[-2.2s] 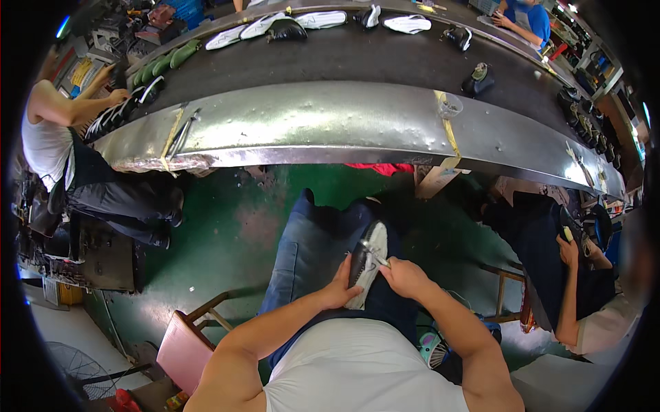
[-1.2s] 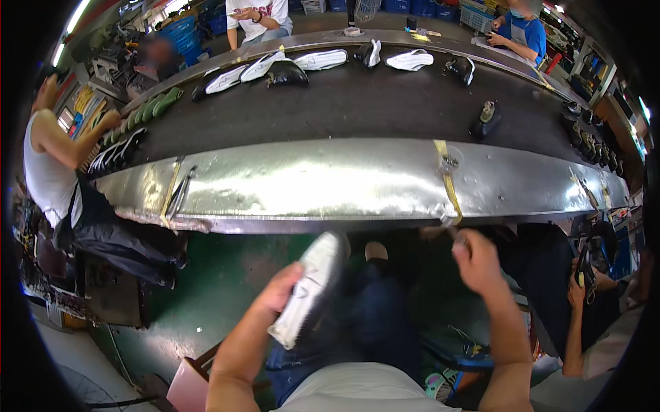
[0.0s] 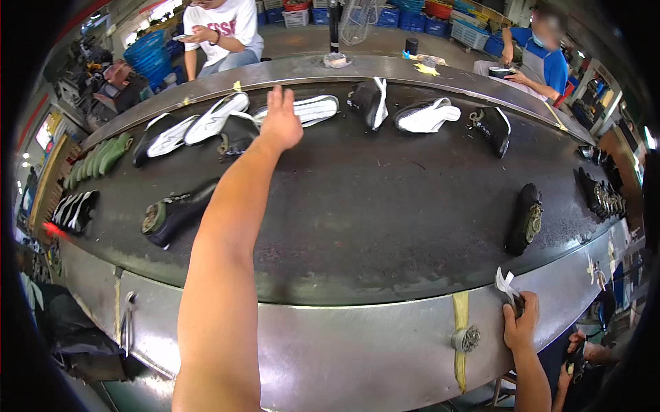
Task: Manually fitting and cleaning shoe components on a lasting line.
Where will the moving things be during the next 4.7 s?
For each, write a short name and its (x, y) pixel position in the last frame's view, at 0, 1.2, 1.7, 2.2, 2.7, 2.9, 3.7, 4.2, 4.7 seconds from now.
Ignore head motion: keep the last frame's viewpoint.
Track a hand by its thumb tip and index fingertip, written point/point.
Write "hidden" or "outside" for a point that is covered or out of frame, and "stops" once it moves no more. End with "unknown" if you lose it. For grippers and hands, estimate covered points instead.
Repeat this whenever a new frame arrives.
metal lasting pliers: (508, 290) (490, 282) (479, 339) outside outside outside outside outside outside
black shoe with marked white insole: (308, 110) (292, 270) (253, 376) outside outside outside outside outside outside
black shoe with white insole and loose edging: (237, 135) (248, 223) (175, 330) stops
left hand: (293, 118)/(285, 91) (258, 284)/(236, 262) (261, 381)/(237, 336) outside outside outside outside outside outside
right hand: (509, 307)/(522, 295) (492, 299)/(506, 287) (473, 358)/(490, 344) outside outside outside outside outside outside

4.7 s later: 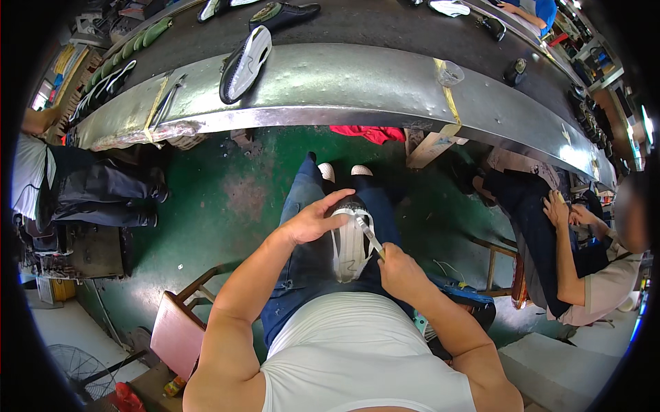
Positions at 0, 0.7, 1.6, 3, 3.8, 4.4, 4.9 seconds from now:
metal lasting pliers: (370, 237) (387, 227) (372, 256) (372, 238) (410, 256) (380, 255) (370, 262)
black shoe with marked white insole: (351, 240) (355, 234) (366, 237) (361, 236) (347, 232) (364, 243) (357, 239)
left hand: (348, 216)/(356, 196) (352, 223)/(354, 203) (351, 249)/(347, 230) (357, 264)/(339, 234) (371, 205)/(371, 158) (352, 252)/(352, 248) (352, 247)/(344, 222)
right hand: (379, 262)/(384, 251) (379, 247)/(385, 245) (390, 271)/(392, 257) (381, 253)/(387, 259) (404, 276)/(402, 271) (393, 276)/(396, 271) (373, 280)/(379, 277)

